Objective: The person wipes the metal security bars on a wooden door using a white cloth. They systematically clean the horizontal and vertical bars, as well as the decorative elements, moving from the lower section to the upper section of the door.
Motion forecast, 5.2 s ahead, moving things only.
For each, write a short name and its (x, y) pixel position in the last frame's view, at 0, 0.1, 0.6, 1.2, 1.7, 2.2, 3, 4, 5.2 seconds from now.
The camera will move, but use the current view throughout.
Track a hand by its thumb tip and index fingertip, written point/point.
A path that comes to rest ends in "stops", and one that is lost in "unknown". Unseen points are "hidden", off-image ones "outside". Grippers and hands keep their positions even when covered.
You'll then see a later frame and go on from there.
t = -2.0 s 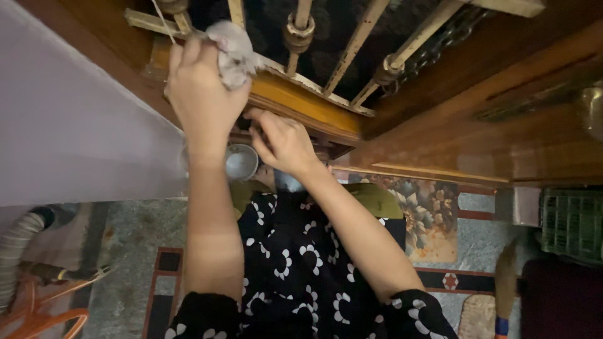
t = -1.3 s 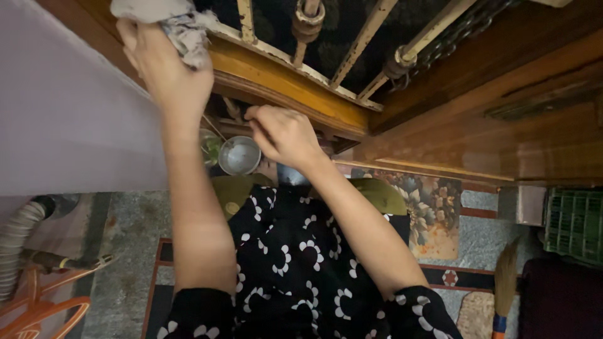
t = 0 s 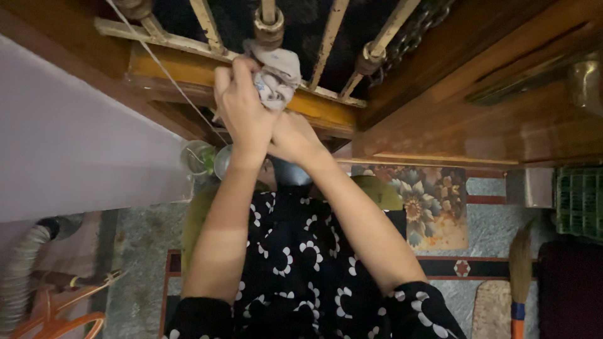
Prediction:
white cloth: (275, 73) (277, 73) (282, 95) (294, 113) (322, 90) (323, 61) (315, 76) (352, 36) (320, 68)
left hand: (280, 86)/(257, 69) (282, 86)/(259, 72) (284, 109)/(262, 91) (293, 86)/(282, 91) (279, 80)/(270, 78) (270, 76)/(264, 74) (280, 81)/(239, 34) (274, 88)/(256, 45) (274, 89)/(259, 46)
right hand: (257, 139)/(259, 127) (259, 139)/(260, 127) (266, 157)/(268, 146) (285, 146)/(296, 84) (320, 112)/(350, 90) (305, 84)/(312, 79) (290, 95)/(304, 82) (338, 63)/(403, 55) (300, 83)/(350, 61)

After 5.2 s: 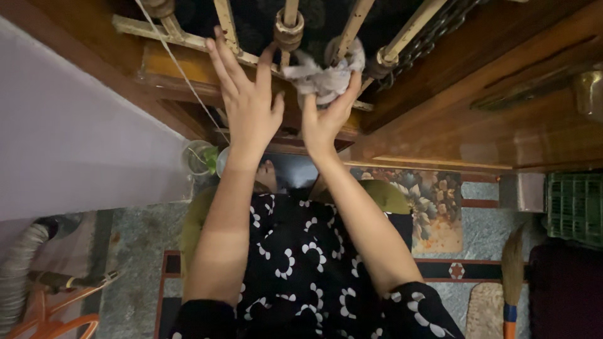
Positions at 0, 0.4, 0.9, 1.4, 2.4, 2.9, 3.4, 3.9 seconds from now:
white cloth: (328, 73) (339, 49) (325, 73) (321, 75) (318, 79) (350, 39) (337, 52) (322, 72)
right hand: (308, 87)/(357, 68) (321, 56)/(374, 33) (310, 81)/(352, 64) (312, 84)/(346, 67) (309, 91)/(346, 70) (340, 53)/(388, 24) (323, 60)/(371, 34) (314, 84)/(350, 59)

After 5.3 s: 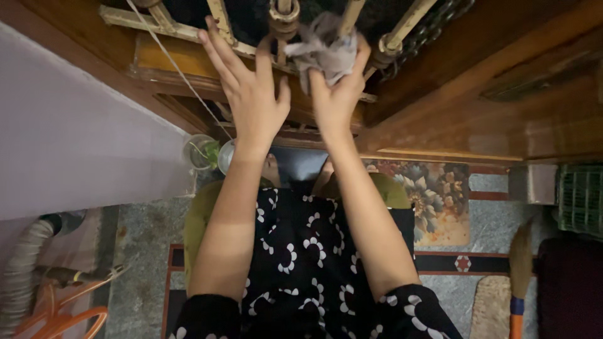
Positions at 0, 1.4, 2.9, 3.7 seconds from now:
white cloth: (325, 53) (341, 59) (293, 63) (342, 61)
left hand: (278, 79)/(266, 43) (295, 73)/(227, 28) (263, 94)/(237, 36) (267, 94)/(239, 40)
right hand: (317, 66)/(353, 33) (329, 68)/(373, 37) (312, 41)/(313, 25) (334, 49)/(405, 28)

